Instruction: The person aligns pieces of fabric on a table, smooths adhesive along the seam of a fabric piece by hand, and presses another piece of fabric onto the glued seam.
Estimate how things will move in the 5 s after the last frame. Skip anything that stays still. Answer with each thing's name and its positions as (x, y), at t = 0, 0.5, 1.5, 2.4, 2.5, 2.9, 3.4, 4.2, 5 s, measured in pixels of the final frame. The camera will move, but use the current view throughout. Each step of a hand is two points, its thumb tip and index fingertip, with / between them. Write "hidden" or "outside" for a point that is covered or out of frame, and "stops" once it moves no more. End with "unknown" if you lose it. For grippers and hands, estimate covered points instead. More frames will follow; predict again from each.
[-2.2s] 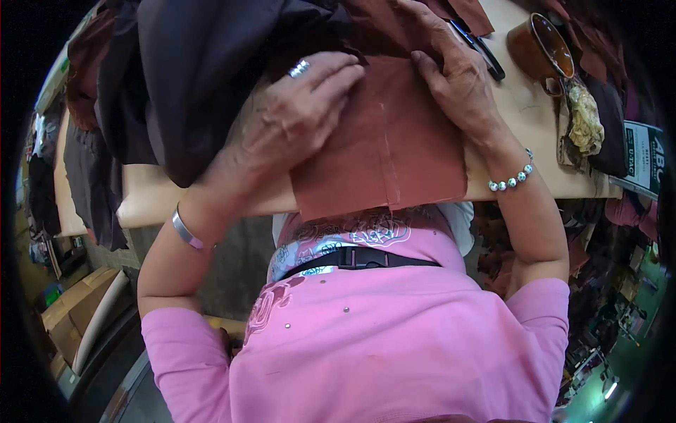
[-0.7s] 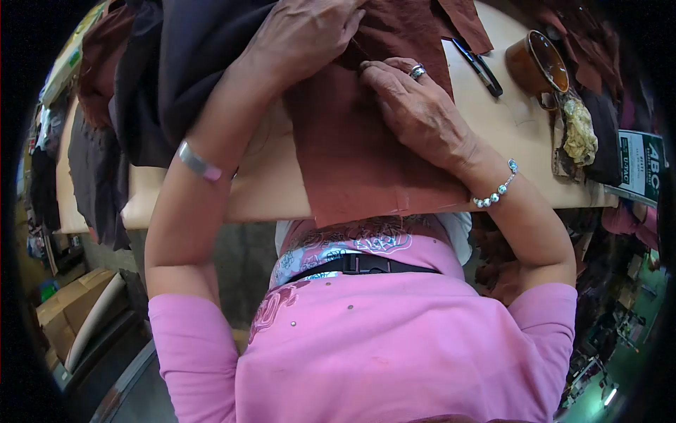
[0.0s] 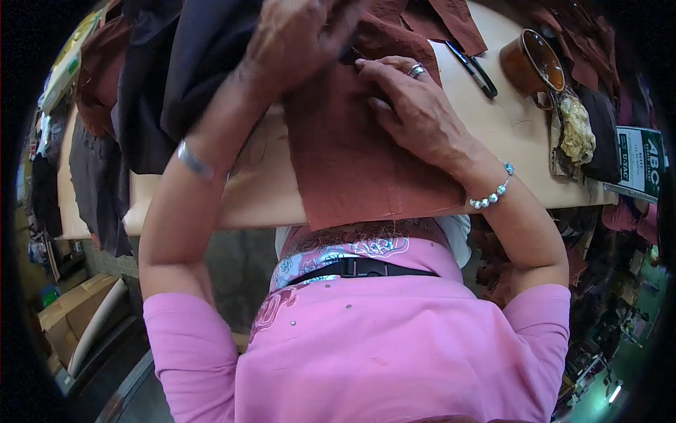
rust-brown and dark gray sewn fabric piece: (322, 85) (324, 59) (332, 65) (325, 72) stops
left hand: (345, 16)/(355, 7) (351, 79)/(356, 60) (351, 79)/(359, 58) (332, 21)/(337, 12) (336, 2)/outside outside outside (325, 15)/(334, 11) (323, 9)/(323, 4)
right hand: (379, 97)/(366, 71) (400, 11)/outside (392, 5)/outside (378, 73)/(359, 49) (377, 76)/(357, 56) (375, 77)/(354, 51) (379, 73)/(352, 42) (376, 76)/(355, 46) (376, 73)/(363, 36)

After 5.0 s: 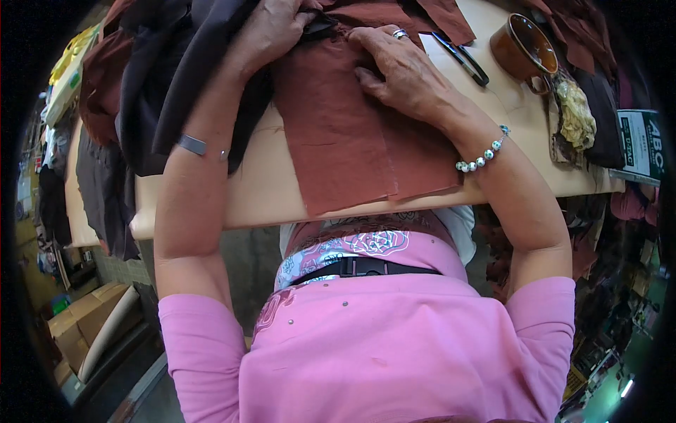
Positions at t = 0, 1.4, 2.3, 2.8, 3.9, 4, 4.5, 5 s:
rust-brown and dark gray sewn fabric piece: (312, 69) (303, 70) (322, 58) (305, 72) (307, 83) (311, 83) (312, 88) (314, 97)
left hand: (306, 12)/(306, 8) (328, 27)/(314, 10) (306, 28)/(316, 9) (314, 29)/(315, 14) (312, 24)/(314, 13) stops
right hand: (364, 69)/(347, 35) (382, 180)/(350, 163) (525, 82)/(527, 46) (453, 45)/(440, 27) (384, 74)/(351, 63) (387, 88)/(357, 76) (392, 110)/(358, 90) (407, 194)/(372, 168)

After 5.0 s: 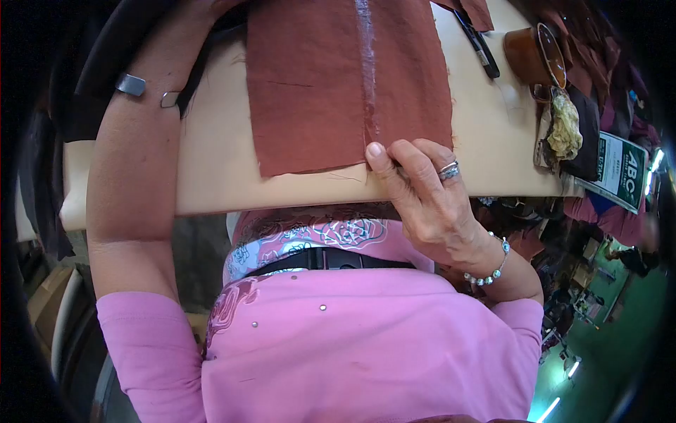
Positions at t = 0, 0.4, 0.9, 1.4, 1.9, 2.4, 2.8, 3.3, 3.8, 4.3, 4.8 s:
rust-brown and dark gray sewn fabric piece: (296, 48) (308, 2) (306, 7) (292, 8) (295, 17) (295, 17) (297, 20) (307, 10) (304, 18) (297, 28) (299, 35)
right hand: (401, 181)/(372, 147) (555, 89)/(565, 62) (552, 93)/(567, 84) outside (399, 8)/outside (391, 51)/(357, 31) (412, 88)/(363, 59) (548, 82)/(563, 66) (479, 79)/(472, 43) (393, 168)/(373, 114) (419, 226)/(375, 148)

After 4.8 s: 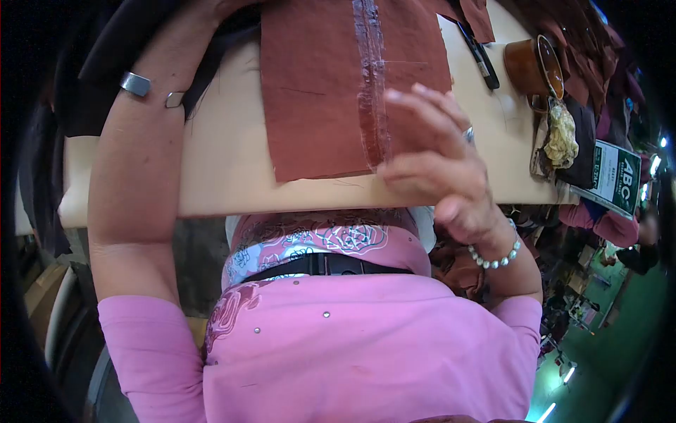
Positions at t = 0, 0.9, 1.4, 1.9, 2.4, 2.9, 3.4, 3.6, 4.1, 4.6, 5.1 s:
rust-brown and dark gray sewn fabric piece: (306, 42) (308, 10) (307, 11) outside outside (128, 91) (110, 128) (60, 143) (155, 34) (180, 27) (175, 29)
left hand: outside outside outside outside outside (57, 212)/(67, 201) (105, 280)/(107, 270) (44, 296)/(45, 292) unknown
right hand: (424, 233)/(379, 157) (375, 16)/outside (389, 143)/(396, 86) (561, 102)/(579, 88) unknown

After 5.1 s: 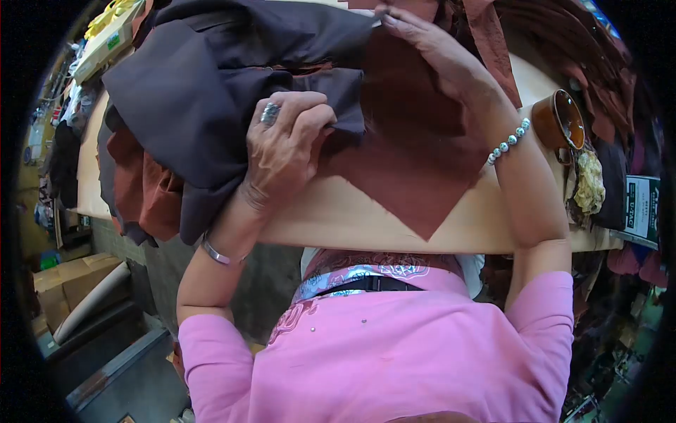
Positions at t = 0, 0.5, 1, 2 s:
rust-brown and dark gray sewn fabric piece: (285, 111) (272, 116) (281, 126) (344, 123)
left hand: (325, 124)/(330, 113) (323, 154)/(324, 149) (332, 115)/(335, 101) (430, 156)/(448, 143)
right hand: (390, 22)/(374, 23) (290, 24)/(307, 5) (395, 83)/(401, 25) (457, 106)/(458, 59)

